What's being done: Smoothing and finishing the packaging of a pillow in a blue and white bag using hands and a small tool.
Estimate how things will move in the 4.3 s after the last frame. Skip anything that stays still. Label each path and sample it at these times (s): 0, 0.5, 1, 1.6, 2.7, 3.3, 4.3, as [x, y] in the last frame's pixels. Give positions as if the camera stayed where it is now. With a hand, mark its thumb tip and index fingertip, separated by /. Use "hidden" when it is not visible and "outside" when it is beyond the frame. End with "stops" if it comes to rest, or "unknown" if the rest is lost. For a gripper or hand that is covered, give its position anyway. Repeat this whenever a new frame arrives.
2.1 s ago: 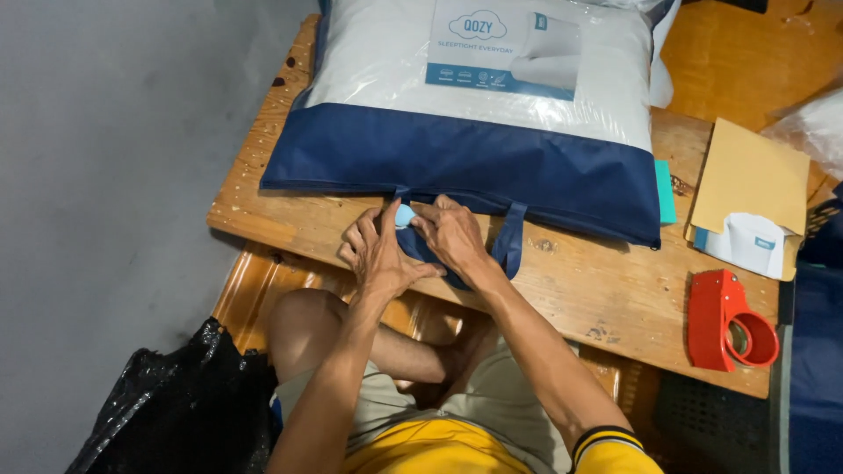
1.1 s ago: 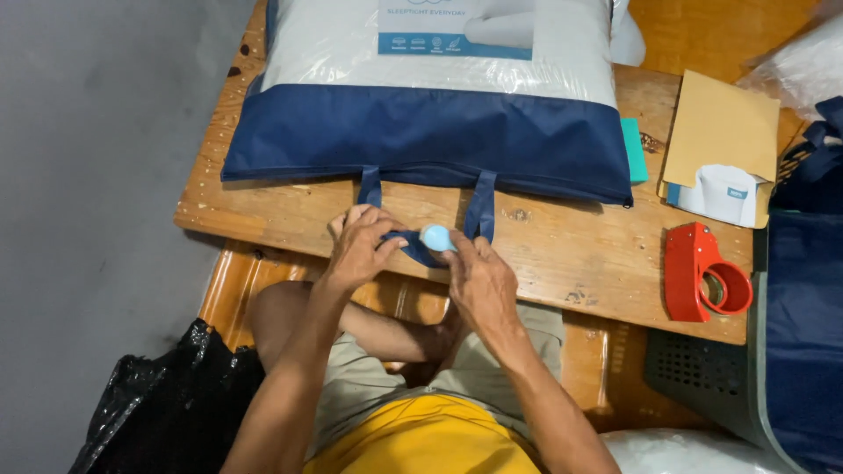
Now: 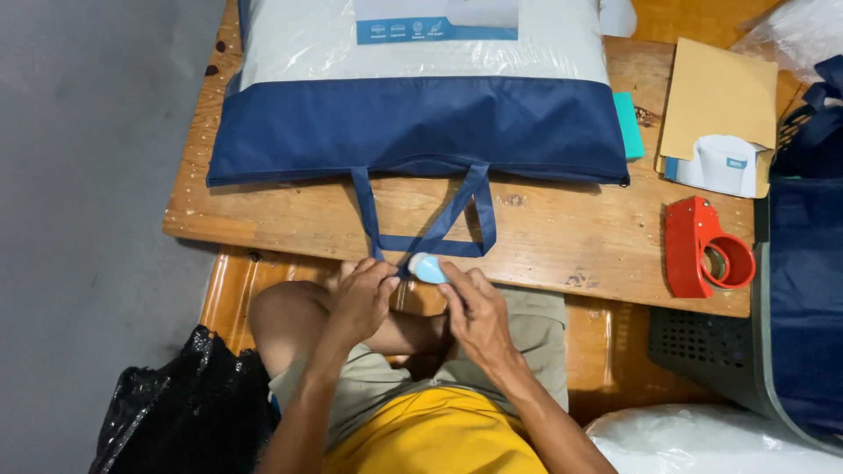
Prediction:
pillow in blue and clear bag: [421, 66] [422, 70] [431, 46] [437, 45] [419, 49] [421, 47] [428, 34]
small light blue brush: [429, 270] [424, 240] [548, 188] [513, 206] [487, 106] [482, 104] [516, 169]
left hand: [396, 279]/[394, 277] [390, 277]/[391, 282] [392, 266]/[381, 251] outside outside outside/[391, 2] [393, 94]/[393, 109]
right hand: [444, 286]/[438, 263] [425, 272]/[417, 256] [548, 206]/[557, 183] [528, 222]/[532, 197] [505, 125]/[498, 101] [495, 117]/[491, 95] [520, 192]/[525, 162]

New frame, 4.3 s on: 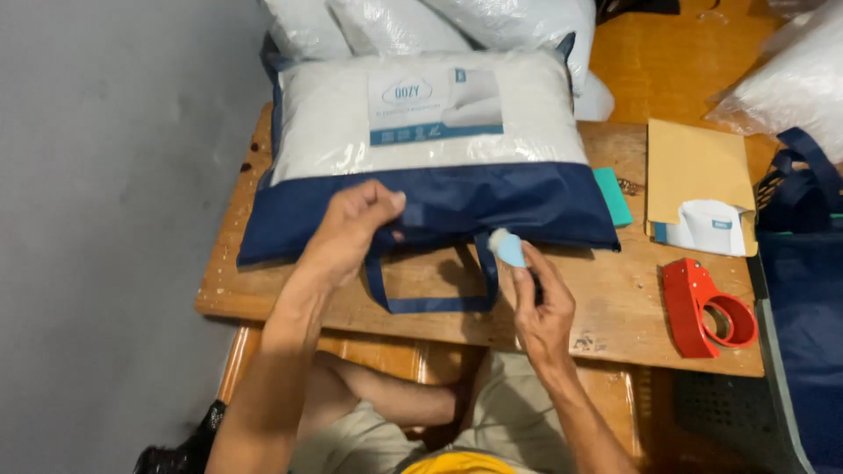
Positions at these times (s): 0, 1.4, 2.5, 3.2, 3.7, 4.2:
pillow in blue and clear bag: [427, 151] [462, 154] [452, 134] [465, 137] [476, 139] [465, 143]
small light blue brush: [510, 250] [441, 298] [453, 178] [426, 194] [418, 228] [410, 260]
left hand: [400, 197]/[401, 208] [428, 208]/[481, 194] [536, 41]/[538, 124] [530, 46]/[539, 115] [531, 50]/[540, 116] [534, 59]/[537, 117]
right hand: [516, 270]/[517, 244] [462, 321]/[452, 295] [478, 199]/[470, 173] [429, 229]/[429, 210] [414, 247]/[414, 241] [421, 261]/[425, 256]

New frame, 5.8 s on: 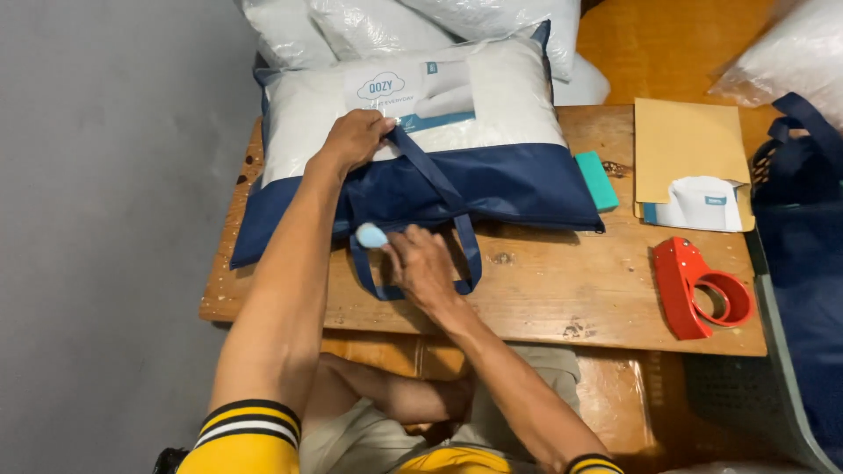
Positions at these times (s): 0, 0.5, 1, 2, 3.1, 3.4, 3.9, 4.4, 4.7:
pillow in blue and clear bag: [411, 138] [414, 141] [409, 150] [400, 154] [406, 154] [401, 159] stops
small light blue brush: [374, 237] [514, 197] [587, 228] [454, 304] [445, 304] [452, 290] [415, 317] [455, 290] [414, 308]
left hand: [391, 122]/[388, 139] [391, 127]/[388, 140] [481, 227]/[453, 225] [397, 315]/[399, 323] [399, 315]/[394, 319] [383, 320]/[375, 323] [390, 310]/[386, 315] [392, 310]/[388, 310] [400, 310]/[394, 315]
right hand: [383, 248]/[390, 243] [523, 211]/[526, 214] [563, 228]/[571, 238] [469, 316]/[460, 302] [455, 313]/[450, 311] [458, 302]/[456, 301] [423, 332]/[419, 326] [464, 300]/[458, 297] [425, 316]/[423, 311]

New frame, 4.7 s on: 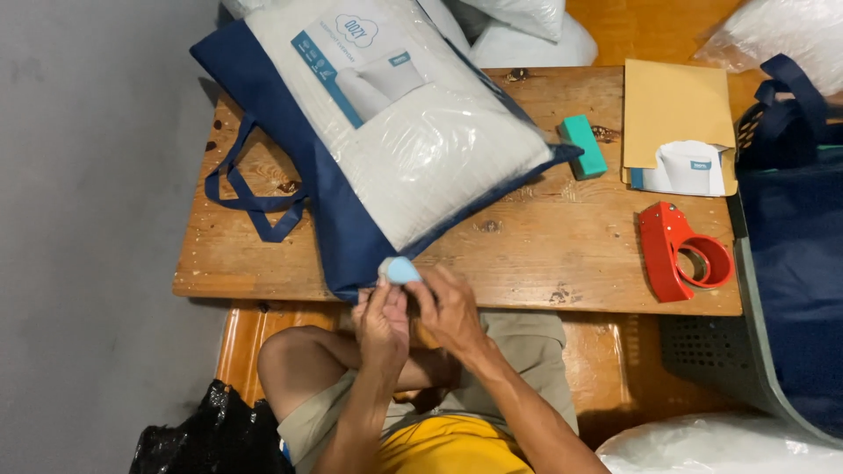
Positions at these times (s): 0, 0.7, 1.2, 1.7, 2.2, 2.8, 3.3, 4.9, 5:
pillow in blue and clear bag: [385, 121] [381, 133] [379, 129] [379, 134] [376, 136] [377, 134] [376, 134] [344, 148] [353, 150]
small light blue brush: [402, 271] [448, 238] [482, 235] [457, 238] [465, 241] [503, 241] [524, 243] [631, 245] [638, 242]
left hand: [386, 275]/[381, 280] [383, 275]/[391, 280] [386, 264]/[393, 263] [405, 263]/[409, 263] [413, 258]/[419, 260] [428, 258]/[431, 262] [447, 248]/[449, 263] [182, 306]/[185, 317] [154, 291]/[164, 299]
right hand: [413, 280]/[411, 274] [450, 249]/[447, 247] [483, 248]/[479, 247] [461, 250]/[459, 249] [467, 252]/[467, 250] [503, 252]/[501, 249] [524, 255]/[524, 254] [628, 265]/[625, 260] [627, 255]/[630, 252]

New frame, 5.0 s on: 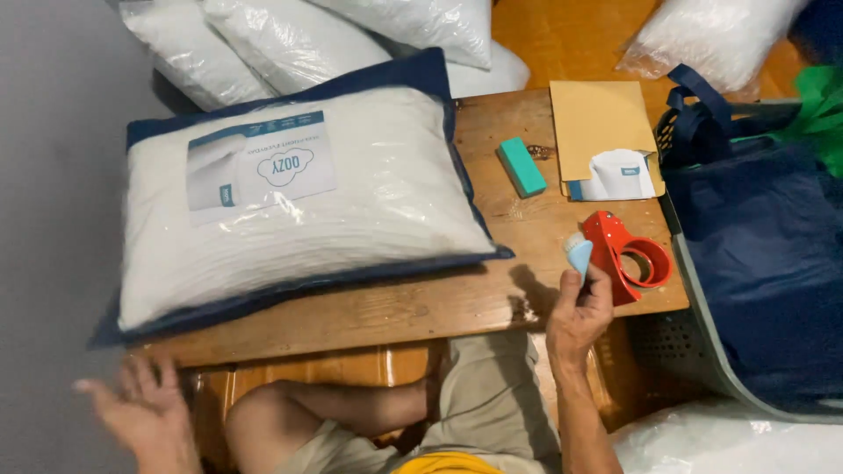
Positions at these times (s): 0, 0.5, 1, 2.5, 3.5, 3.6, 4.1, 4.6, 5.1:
pillow in blue and clear bag: [300, 195] [328, 174] [359, 166] [363, 172] [362, 175] [359, 175] [357, 171] [361, 176] [356, 182]
small light blue brush: [580, 257] [436, 292] [394, 323] [384, 314] [378, 321] [404, 301] [405, 300] [407, 302] [420, 299]
left hand: [92, 375]/[109, 378] [287, 206]/[217, 201] [302, 304]/[320, 316] [322, 351]/[319, 360] [338, 341]/[355, 350] [335, 342]/[363, 341] [343, 327]/[357, 324] [348, 330]/[367, 331] [360, 310]/[377, 317]
right hand: [571, 272]/[574, 267] [411, 299]/[425, 312] [384, 338]/[397, 335] [385, 325]/[392, 326] [382, 330]/[392, 331] [402, 312]/[410, 314] [411, 311]/[417, 312] [408, 312]/[421, 321] [423, 306]/[429, 306]

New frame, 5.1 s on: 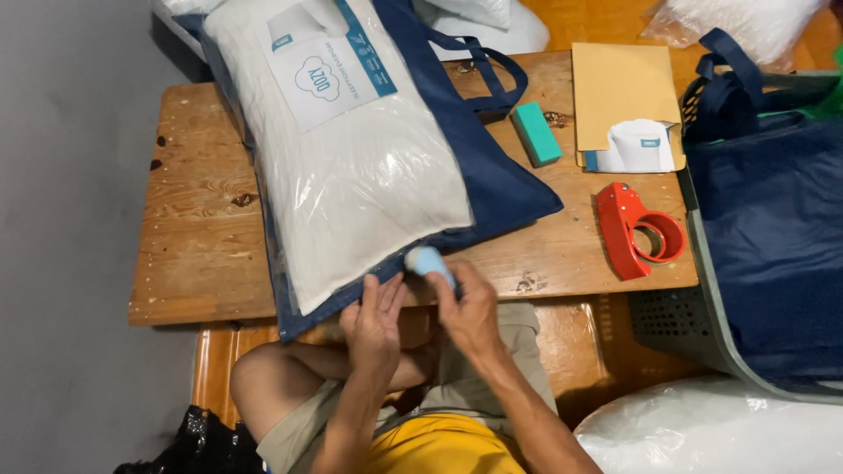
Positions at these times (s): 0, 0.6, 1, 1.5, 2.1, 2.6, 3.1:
small light blue brush: [429, 265] [427, 267] [419, 276] [466, 259] [474, 266] [501, 260] [567, 244]
left hand: [369, 274]/[385, 282] [364, 283]/[384, 284] [390, 268]/[404, 270] [380, 273]/[407, 271] [420, 256]/[442, 266] [471, 243]/[494, 252] [498, 238]/[527, 248]
right hand: [432, 272]/[438, 272] [425, 278]/[431, 277] [423, 281]/[428, 278] [460, 269]/[466, 270] [473, 275]/[478, 275] [504, 264]/[509, 264] [563, 252]/[563, 253]

